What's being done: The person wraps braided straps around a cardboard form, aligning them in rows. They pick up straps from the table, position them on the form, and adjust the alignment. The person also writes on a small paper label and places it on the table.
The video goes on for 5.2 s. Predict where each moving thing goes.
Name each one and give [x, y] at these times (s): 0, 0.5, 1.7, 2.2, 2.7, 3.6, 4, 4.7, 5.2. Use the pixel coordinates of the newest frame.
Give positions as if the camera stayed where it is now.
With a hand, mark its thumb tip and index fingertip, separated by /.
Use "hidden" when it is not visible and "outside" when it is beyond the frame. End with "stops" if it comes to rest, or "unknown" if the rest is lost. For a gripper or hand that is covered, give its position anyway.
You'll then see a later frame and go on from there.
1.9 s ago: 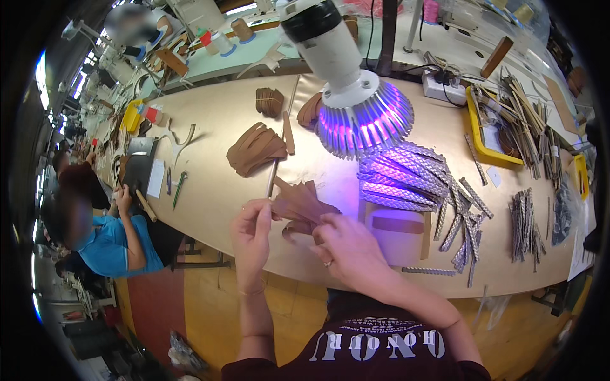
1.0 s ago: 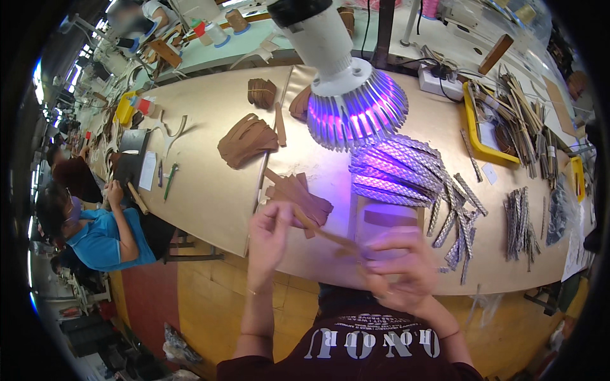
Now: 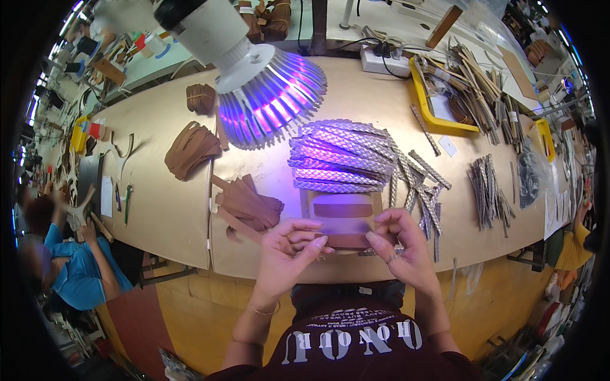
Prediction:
silver braided strap: hidden hidden [455, 212] [440, 215] [377, 215] [351, 213] [339, 218] stops
left hand: [321, 242]/[319, 225] [293, 233]/[287, 216] [412, 233]/[407, 208] [417, 245]/[422, 225] [348, 213]/[327, 175] [330, 218]/[326, 206] [318, 222]/[314, 202] [313, 223]/[308, 201] [314, 224]/[308, 202]
right hand: [369, 243]/[376, 224] [406, 218]/[416, 212] [455, 217]/[444, 201] [440, 215]/[424, 203] [389, 226]/[388, 214] [355, 214]/[358, 208] [342, 219]/[346, 211] stops

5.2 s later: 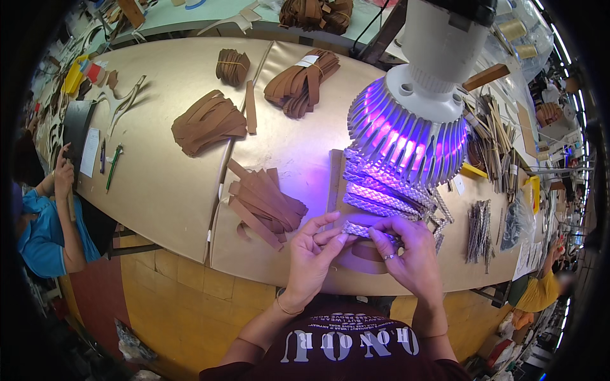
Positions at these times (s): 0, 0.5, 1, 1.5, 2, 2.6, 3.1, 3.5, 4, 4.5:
silver braided strap: [367, 233] [368, 232] [367, 230] [375, 235] [372, 231] [376, 228] [377, 226] [377, 228] [385, 230] [393, 232]
left hand: [341, 236]/[336, 212] [339, 227]/[333, 207] [335, 226]/[333, 213] [348, 247]/[356, 233] [345, 247]/[354, 234] [346, 248]/[360, 231] [345, 251]/[362, 235] [344, 252]/[362, 232] [351, 255]/[360, 236] [351, 266]/[359, 246]
right hand: [373, 235]/[379, 231] [370, 230]/[377, 227] [367, 230]/[376, 227] [403, 241]/[414, 246] [401, 229]/[409, 238] [408, 220]/[418, 237] [410, 220]/[418, 234] [407, 222]/[417, 236] [343, 220]/[366, 220] [429, 222]/[433, 238]

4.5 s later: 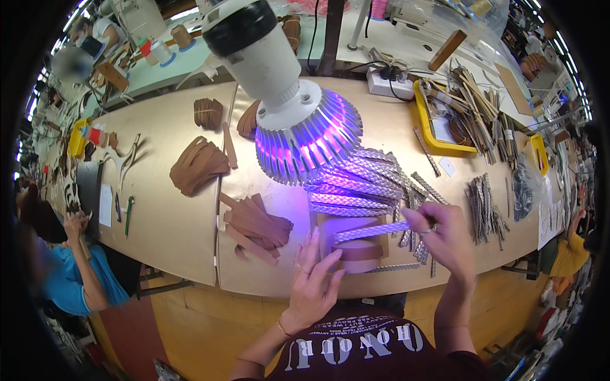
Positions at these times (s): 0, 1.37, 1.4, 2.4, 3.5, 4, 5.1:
silver braided strap: [372, 231] [368, 233] [369, 233] [350, 232] [345, 231] [336, 232] [343, 227]
left hand: [340, 270]/[340, 249] [363, 271]/[348, 240] [364, 272]/[348, 241] [359, 271]/[341, 239] [362, 276]/[342, 240] [340, 269]/[331, 244] [362, 269]/[357, 236]
right hand: [405, 213]/[416, 228] [364, 233]/[378, 230] [373, 232]/[386, 230] [378, 233]/[374, 232] [367, 227]/[370, 232] [369, 231]/[368, 238] [375, 233]/[368, 231]

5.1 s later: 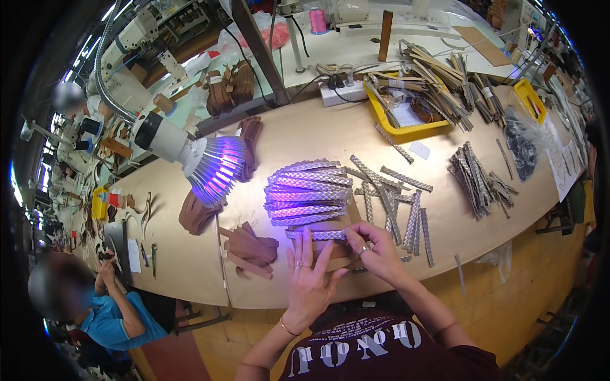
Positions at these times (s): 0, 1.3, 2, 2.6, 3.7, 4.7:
brown leather strip: [338, 251] [319, 250] [322, 238] stops
silver braided strap: [317, 235] [309, 218] [309, 218] [309, 218] hidden hidden
silver braided strap: [358, 271] [358, 271] [374, 268] [390, 274] [426, 237] [437, 225]
left hand: [344, 271]/[330, 241] [301, 258]/[297, 253] [272, 260]/[265, 247] [367, 293]/[367, 275] [375, 291]/[376, 272] [406, 260]/[406, 231]
right hand: [346, 234]/[343, 234] [341, 246]/[350, 235] [380, 274]/[384, 263] [389, 273]/[391, 260] [436, 201]/[440, 199] [413, 248]/[421, 234]

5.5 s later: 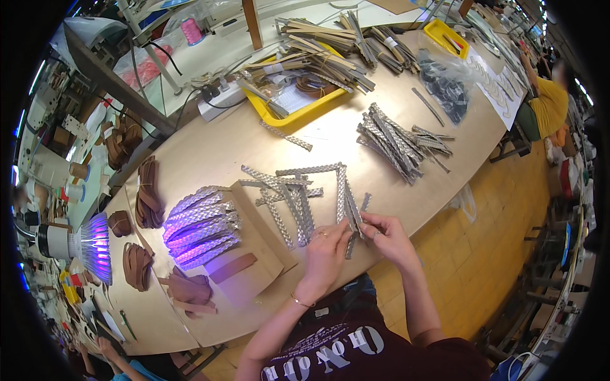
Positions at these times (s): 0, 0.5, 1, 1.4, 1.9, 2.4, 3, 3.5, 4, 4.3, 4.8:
silver braided strap: [354, 210] [357, 202] [365, 197] [306, 219] [146, 296] [140, 297] [179, 296] [174, 299] [167, 297] stops
silver braided strap: [341, 194] [319, 204] hidden hidden hidden hidden hidden hidden hidden hidden hidden
left hand: [350, 236]/[344, 218] [313, 236]/[304, 223] [323, 239]/[317, 224] [320, 263]/[317, 249] [198, 278]/[175, 268] [206, 275]/[193, 259] [245, 275]/[231, 265] [235, 281]/[228, 265] [231, 284]/[223, 265] [230, 285]/[223, 266] [223, 285]/[219, 264]
right hand: [361, 226]/[358, 214] [368, 223]/[363, 212] [369, 224]/[364, 213] [332, 252]/[326, 233] [249, 248]/[238, 230] [235, 257]/[221, 234] [238, 271]/[235, 259] [239, 276]/[237, 262] [235, 275]/[235, 259] stops

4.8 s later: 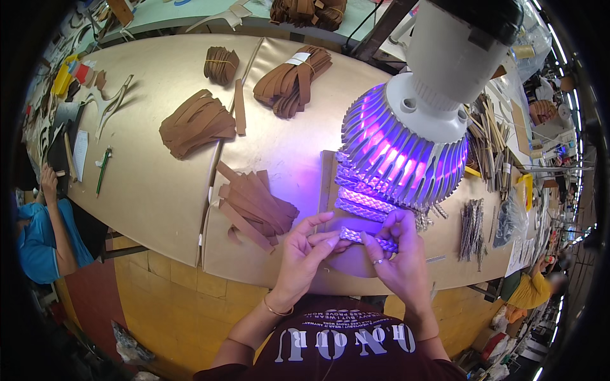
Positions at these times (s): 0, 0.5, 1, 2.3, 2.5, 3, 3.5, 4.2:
left hand: [332, 238]/[331, 213] [337, 235]/[330, 213] [336, 240]/[328, 210] [336, 240]/[327, 211] [335, 238]/[327, 209] [340, 233]/[325, 211] [352, 255]/[357, 241] [343, 256]/[354, 242]
right hand: [366, 238]/[386, 227] [362, 237]/[381, 223] [366, 235]/[383, 224] [366, 237]/[386, 235] [365, 235]/[384, 233] [360, 234]/[375, 230] [379, 245]/[392, 241] [382, 242]/[393, 248]

